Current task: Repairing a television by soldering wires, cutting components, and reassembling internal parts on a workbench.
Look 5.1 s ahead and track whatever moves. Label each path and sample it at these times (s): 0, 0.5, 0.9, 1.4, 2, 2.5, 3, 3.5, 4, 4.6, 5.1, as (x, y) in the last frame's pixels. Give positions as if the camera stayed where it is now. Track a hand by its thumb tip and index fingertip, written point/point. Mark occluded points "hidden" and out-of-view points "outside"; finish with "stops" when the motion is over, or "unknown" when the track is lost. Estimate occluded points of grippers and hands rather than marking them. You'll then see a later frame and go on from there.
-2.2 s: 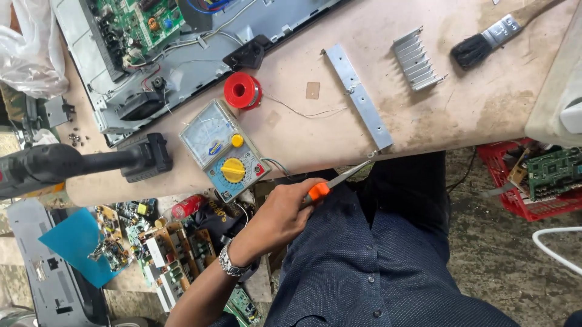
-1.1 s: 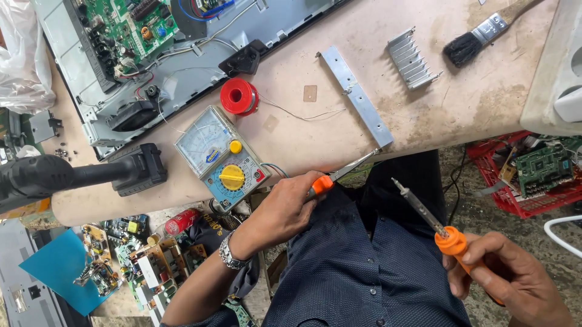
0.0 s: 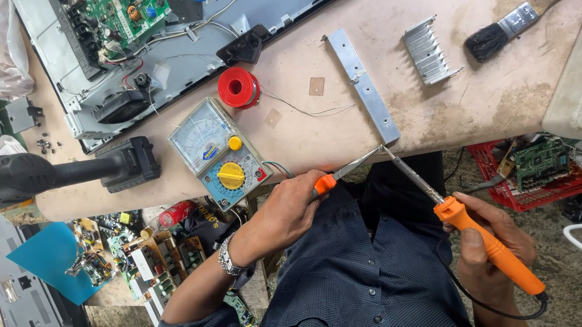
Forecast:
orange soldering iron: (457, 215) (455, 213) (455, 213) (454, 212) (456, 212) (454, 213) (455, 213) (456, 212) (468, 215) (462, 214) (461, 215)
right hand: (468, 227)/(462, 197) (464, 223)/(458, 195) (465, 224)/(460, 195) (464, 222)/(458, 194) (467, 223)/(461, 194) (465, 223)/(460, 194) (464, 222)/(459, 194) (466, 222)/(460, 194) (477, 225)/(475, 194) (470, 219)/(468, 194) (469, 220)/(466, 194)

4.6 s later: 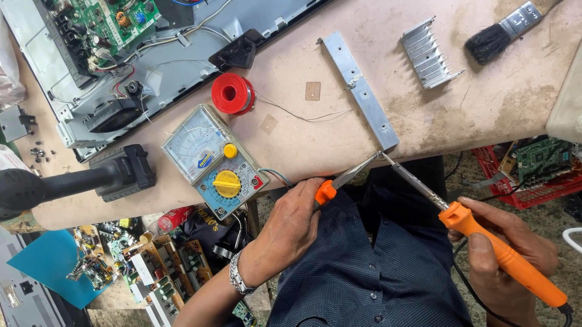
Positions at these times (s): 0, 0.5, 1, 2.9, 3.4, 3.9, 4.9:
orange-handled needle-nose pliers: (326, 192) (326, 191) (325, 192) (295, 139) (307, 121) outside outside
left hand: (314, 212)/(329, 185) (313, 213)/(330, 184) (312, 213)/(330, 186) (324, 162)/(314, 132) (334, 135)/(319, 97) outside (301, 113)/(311, 80)

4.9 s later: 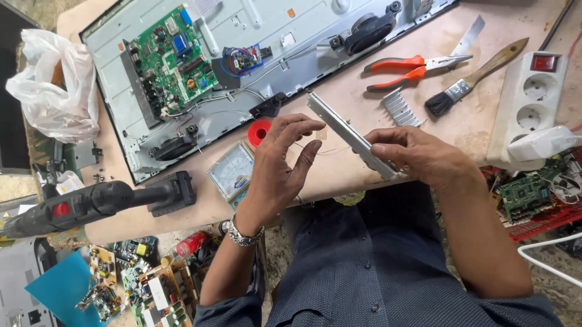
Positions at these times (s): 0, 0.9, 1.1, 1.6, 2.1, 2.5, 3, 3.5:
long flat aluminium bar: (351, 135) outside outside (237, 18) (222, 6) (219, 20) (215, 18) (213, 16)
white flat ribbon cable: (205, 5) (205, 5) (205, 5) outside outside outside outside outside
left hand: (318, 141)/(324, 123) (177, 62)/(173, 49) (177, 73)/(174, 63) (198, 20)/outside unknown
right hand: (370, 150)/(357, 150) (227, 5)/outside (225, 12)/outside (238, 21)/(243, 12) (211, 14)/outside (209, 25)/(213, 2) (201, 27)/(212, 4) (199, 24)/(210, 1)

